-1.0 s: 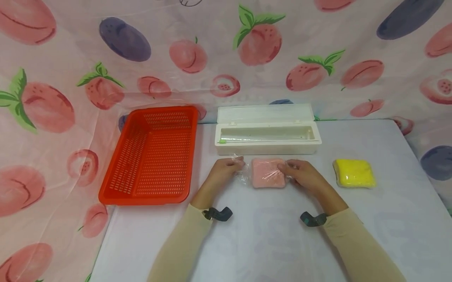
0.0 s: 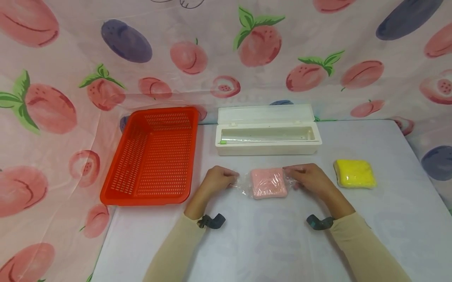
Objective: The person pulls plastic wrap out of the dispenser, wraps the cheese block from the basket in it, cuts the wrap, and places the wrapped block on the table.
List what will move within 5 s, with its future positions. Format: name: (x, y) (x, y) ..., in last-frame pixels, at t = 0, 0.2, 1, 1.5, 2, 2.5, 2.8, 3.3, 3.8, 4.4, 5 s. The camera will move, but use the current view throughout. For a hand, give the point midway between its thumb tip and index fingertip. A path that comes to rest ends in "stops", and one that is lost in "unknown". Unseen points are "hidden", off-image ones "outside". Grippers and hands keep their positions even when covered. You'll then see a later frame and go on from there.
left hand: (238, 177) (236, 173) (258, 171) (256, 183) (256, 170) (259, 170) (260, 171) (260, 172) (262, 174) (261, 177) (261, 173)
right hand: (286, 171) (289, 168) (286, 179) (281, 170) (273, 168) (272, 169) (271, 169) (272, 170) (272, 170) (269, 177) (267, 175)

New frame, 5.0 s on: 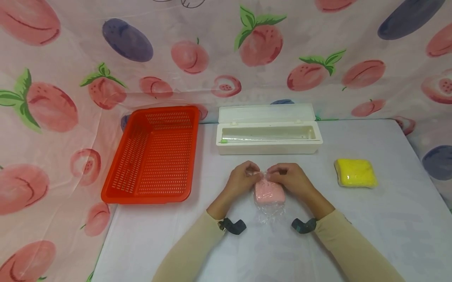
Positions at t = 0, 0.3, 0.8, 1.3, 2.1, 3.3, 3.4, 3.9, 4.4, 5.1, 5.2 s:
left hand: (262, 173) (262, 174) (262, 176) (262, 178) (256, 182) (252, 187) (252, 188) (252, 181) (255, 168) (258, 170) (258, 170)
right hand: (268, 174) (266, 174) (267, 174) (267, 175) (277, 174) (287, 168) (286, 167) (276, 165) (274, 165) (269, 170) (269, 170)

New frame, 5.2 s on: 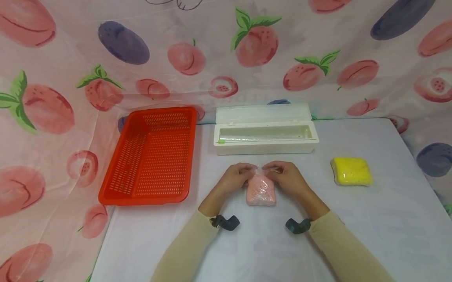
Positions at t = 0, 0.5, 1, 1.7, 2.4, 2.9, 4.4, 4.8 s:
left hand: (255, 170) (256, 174) (255, 175) (254, 174) (258, 174) (258, 175) (258, 186) (259, 188)
right hand: (266, 170) (264, 169) (263, 180) (261, 183) (261, 185) (260, 184) (263, 187) (265, 187)

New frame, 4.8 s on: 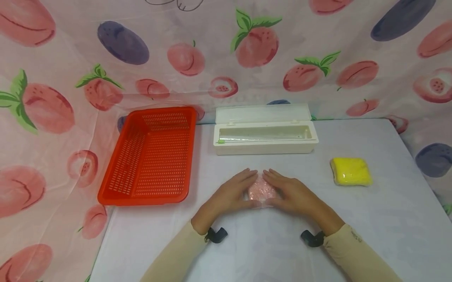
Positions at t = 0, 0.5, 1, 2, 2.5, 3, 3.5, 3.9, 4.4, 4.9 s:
pink block in plastic wrap: (261, 191) (261, 191) (260, 192) (260, 192) (260, 191) (262, 191) (263, 191) (266, 191) (271, 184) (294, 176)
left hand: (259, 188) (258, 189) (258, 194) (258, 194) (255, 197) (257, 192) (254, 180) (256, 178) (258, 172) (280, 166)
right hand: (265, 188) (263, 187) (263, 190) (264, 191) (269, 197) (268, 186) (269, 180) (271, 180) (280, 175) (305, 168)

